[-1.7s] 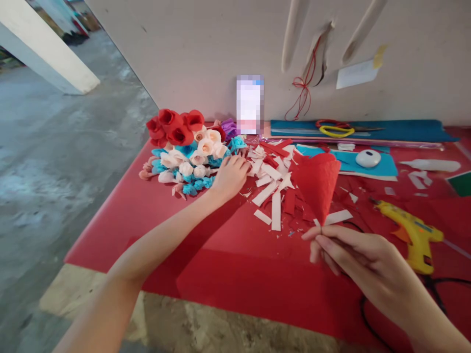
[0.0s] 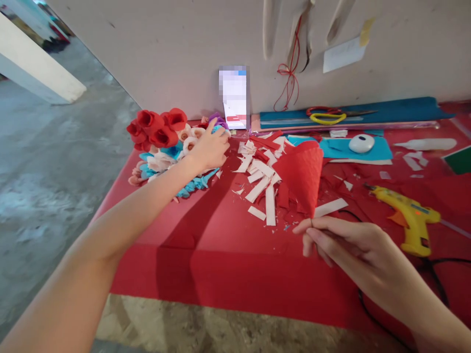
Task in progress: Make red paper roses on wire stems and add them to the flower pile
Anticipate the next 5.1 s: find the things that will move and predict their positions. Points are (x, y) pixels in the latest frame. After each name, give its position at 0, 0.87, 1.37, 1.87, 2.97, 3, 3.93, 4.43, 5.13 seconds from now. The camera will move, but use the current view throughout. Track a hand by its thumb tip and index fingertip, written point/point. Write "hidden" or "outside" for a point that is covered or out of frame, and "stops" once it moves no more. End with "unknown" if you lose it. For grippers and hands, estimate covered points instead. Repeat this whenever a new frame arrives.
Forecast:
red paper rose on wire stem: (303, 175) (310, 172) (314, 173) (324, 168) (323, 174) (324, 174) (325, 170) (330, 170) (334, 163)
pile of white and red paper scraps: (263, 175) hidden hidden (270, 178) hidden hidden (271, 177) (273, 178) (276, 178)
right hand: (309, 232)/(309, 254) (309, 233)/(312, 256) (310, 235)/(313, 256) (320, 236)/(310, 247) (320, 243)/(308, 252) (321, 243)/(307, 252) (326, 239)/(314, 252) (330, 238)/(314, 249) (332, 232)/(317, 242)

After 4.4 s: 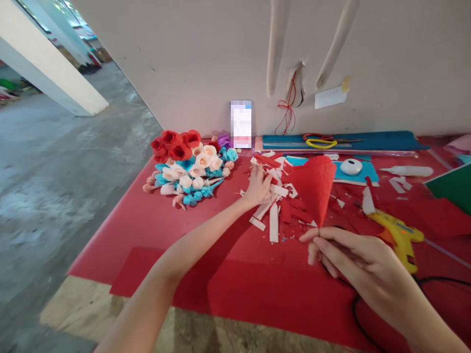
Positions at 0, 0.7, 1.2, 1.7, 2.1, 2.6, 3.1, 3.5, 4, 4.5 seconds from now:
red paper rose on wire stem: (315, 186) (317, 181) (298, 183) (296, 184) (296, 185) (295, 184) (296, 184) (297, 183) (295, 189) (294, 209)
red crepe paper petal: hidden hidden hidden (190, 248) (184, 248) (182, 249) (181, 250) (183, 243) (273, 196) (266, 198)
right hand: (314, 239)/(304, 251) (316, 235)/(307, 245) (304, 226)/(298, 238) (302, 230)/(295, 235) (298, 231)/(293, 236) (297, 230)/(294, 240) (298, 231)/(293, 237) (298, 230)/(293, 236) (302, 226)/(294, 228) (302, 223)/(296, 235)

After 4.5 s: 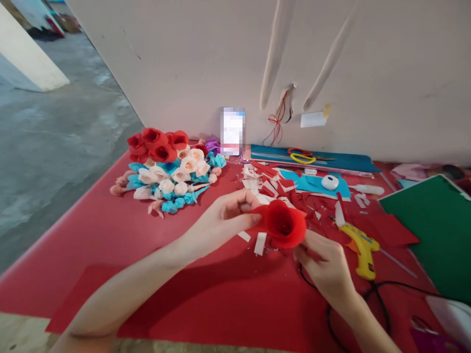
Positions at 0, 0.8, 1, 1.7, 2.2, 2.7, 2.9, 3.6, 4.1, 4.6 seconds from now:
red paper rose on wire stem: (284, 225) (262, 243) (268, 240) (260, 234) (258, 227) (280, 229) (305, 233) (311, 243) (331, 231) (334, 208)
red crepe paper petal: (263, 217) (276, 224) (284, 230) (286, 234) (282, 235) (296, 246) (280, 223) (278, 238) (264, 190) (258, 256)
left hand: (265, 214)/(256, 217) (260, 213)/(257, 220) (273, 239)/(275, 213) (276, 272)/(282, 209) (268, 241)/(274, 204) (273, 221)/(278, 194) (270, 222)/(291, 207) (286, 268)/(300, 256) (257, 199)/(267, 194) (246, 241)/(249, 252)
right hand: (291, 239)/(285, 250) (288, 248)/(277, 256) (286, 251)/(283, 266) (281, 254)/(278, 268) (276, 260)/(273, 255) (284, 255)/(284, 262) (297, 259)/(293, 256) (294, 270)/(289, 269) (293, 256)/(292, 254) (314, 248)/(309, 255)

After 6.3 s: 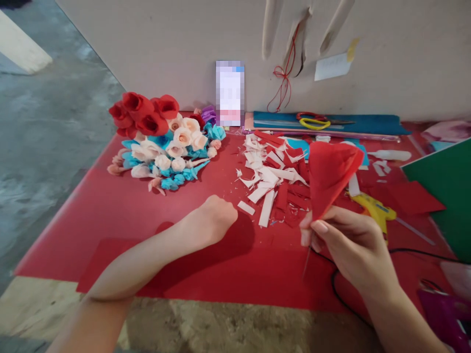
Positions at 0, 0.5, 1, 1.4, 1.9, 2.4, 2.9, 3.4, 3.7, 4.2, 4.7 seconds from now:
red paper rose on wire stem: (331, 175) (299, 190) (304, 193) (293, 200) (292, 206) (294, 205) (297, 208) (299, 216) (296, 219) (295, 221) (291, 222)
red crepe paper petal: hidden (288, 193) (298, 199) (295, 215) (295, 217) (296, 214) (299, 215) (301, 224) (299, 229) (298, 232) (296, 232)
right hand: (310, 224)/(306, 236) (290, 238)/(274, 243) (297, 226)/(292, 246) (287, 245)/(298, 260) (288, 240)/(295, 254) (294, 230)/(292, 253) (303, 226)/(286, 242) (309, 236)/(291, 256) (308, 238)/(295, 260) (305, 232)/(301, 263) (303, 227)/(303, 259)

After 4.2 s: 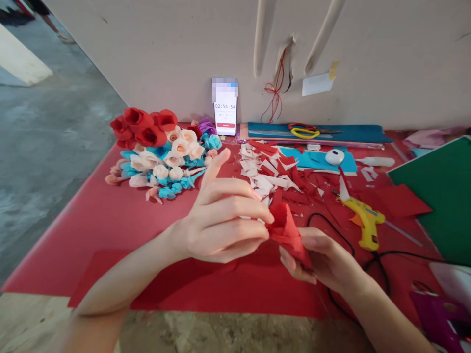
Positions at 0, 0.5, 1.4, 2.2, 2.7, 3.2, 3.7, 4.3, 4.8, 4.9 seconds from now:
red paper rose on wire stem: (284, 226) (281, 226) (274, 212) (276, 213) (281, 212) (312, 260) (285, 262) (276, 269) (282, 270) (284, 273)
red crepe paper petal: (287, 235) (285, 236) (278, 226) (280, 228) (284, 227) hidden hidden hidden hidden hidden
left hand: (268, 228)/(261, 235) (269, 227)/(265, 236) (262, 214)/(260, 227) (260, 219)/(265, 227) (274, 225)/(265, 221) (255, 206)/(264, 212) (258, 240)/(279, 236) (268, 248)/(281, 250) (273, 248)/(285, 242) (273, 246)/(286, 242)
right hand: (295, 235)/(292, 266) (293, 231)/(294, 262) (283, 233)/(275, 241) (286, 233)/(280, 251) (290, 230)/(271, 243) (304, 247)/(294, 227) (302, 244)/(289, 233) (299, 245)/(282, 238) (298, 247)/(283, 241) (297, 250)/(283, 245)

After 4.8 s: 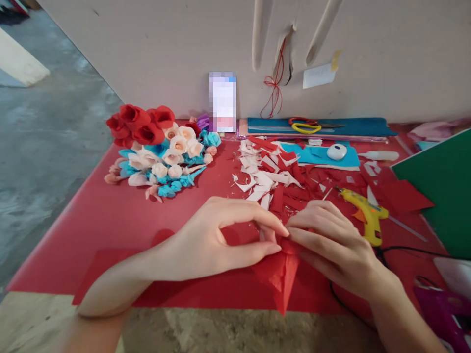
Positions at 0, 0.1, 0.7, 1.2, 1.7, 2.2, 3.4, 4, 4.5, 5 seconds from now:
red paper rose on wire stem: (283, 269) (285, 272) (307, 258) (283, 212) (280, 211) (275, 215) (275, 215) (290, 218) stops
left hand: (274, 246)/(286, 240) (274, 244)/(287, 240) (270, 228)/(293, 238) (272, 224)/(267, 224) (268, 215)/(265, 215) (271, 219)/(275, 218) (272, 225)/(272, 225) (283, 233)/(281, 217) (278, 237)/(272, 232) (280, 237)/(265, 233)
right hand: (299, 244)/(284, 239) (299, 248)/(284, 242) (300, 250)/(281, 236) (285, 242)/(262, 241) (281, 237)/(265, 238) (271, 244)/(258, 241) (273, 244)/(259, 243) (286, 248)/(268, 259) (283, 245)/(270, 263) (281, 245)/(268, 268)

